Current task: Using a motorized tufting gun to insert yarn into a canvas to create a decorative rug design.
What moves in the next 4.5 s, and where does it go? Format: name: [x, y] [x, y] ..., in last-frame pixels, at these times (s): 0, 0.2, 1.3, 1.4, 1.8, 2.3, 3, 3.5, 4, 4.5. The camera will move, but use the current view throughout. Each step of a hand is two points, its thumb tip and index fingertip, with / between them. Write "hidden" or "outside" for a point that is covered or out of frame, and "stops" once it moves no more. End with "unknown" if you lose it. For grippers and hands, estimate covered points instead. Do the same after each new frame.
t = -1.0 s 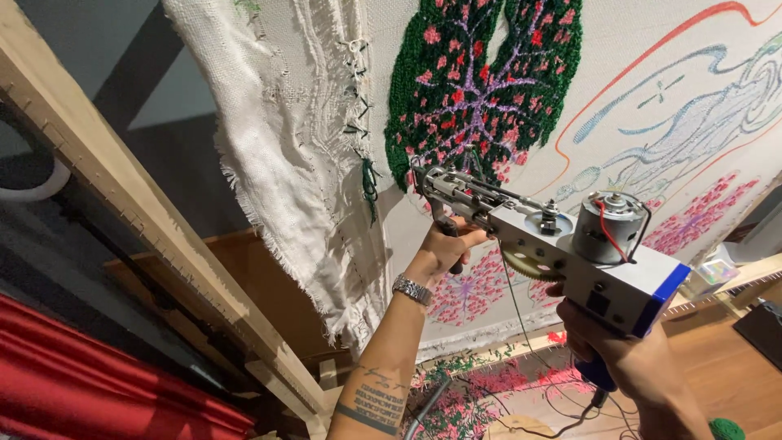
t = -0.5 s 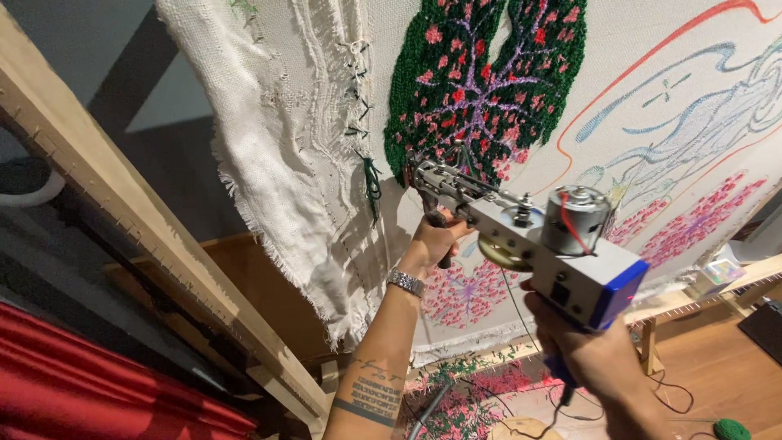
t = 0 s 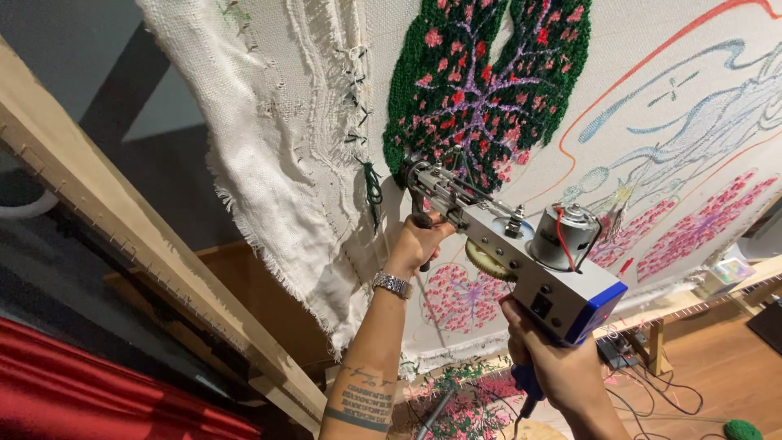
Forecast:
silver and blue tufting gun: [518, 253] [516, 253] [568, 274] [573, 274] [557, 257] [539, 244] [520, 247] [537, 245] [590, 264] [565, 251]
left hand: [452, 226]/[441, 235] [451, 222]/[438, 230] [491, 245]/[492, 246] [493, 244]/[496, 253] [490, 248]/[480, 252] [482, 242]/[476, 240] [458, 224]/[458, 224] [466, 225]/[454, 227] [505, 236]/[503, 237] [494, 234]/[494, 237]
right hand: [510, 317]/[511, 323] [509, 316]/[509, 319] [581, 344]/[581, 326] [582, 341]/[583, 326] [564, 325]/[557, 305] [545, 312]/[540, 301] [515, 310]/[521, 318] [532, 314]/[530, 300] [580, 327]/[573, 304] [574, 322]/[568, 306]

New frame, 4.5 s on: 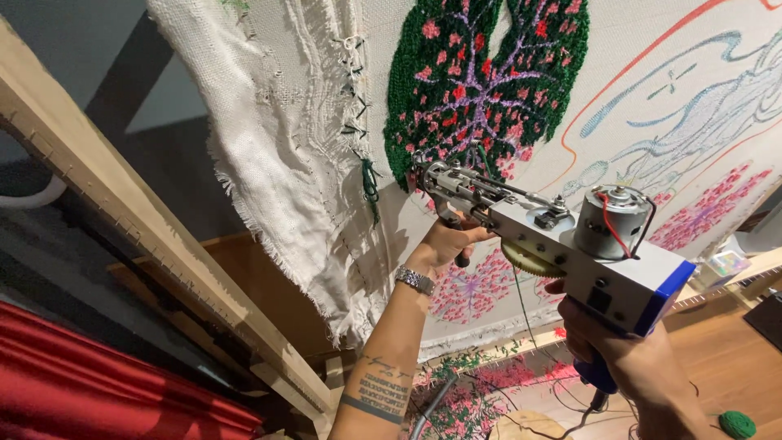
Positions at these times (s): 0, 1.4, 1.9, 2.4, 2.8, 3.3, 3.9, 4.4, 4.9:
silver and blue tufting gun: [558, 246] [532, 238] [570, 259] [555, 247] [557, 247] [510, 236] [522, 239] [587, 252] [617, 263]
left hand: [489, 230]/[489, 233] [461, 217]/[465, 206] [480, 245]/[495, 242] [482, 232]/[475, 240] [482, 231]/[480, 237] [447, 219]/[444, 221] [456, 210]/[458, 203] [462, 222]/[460, 211] [407, 169]/[401, 157]
right hand: [566, 315]/[561, 299] [522, 299]/[521, 290] [582, 332]/[574, 309] [563, 317]/[557, 301] [564, 316]/[560, 303] [509, 297]/[512, 300] [517, 300]/[520, 299] [596, 321]/[602, 316] [628, 329]/[624, 315]

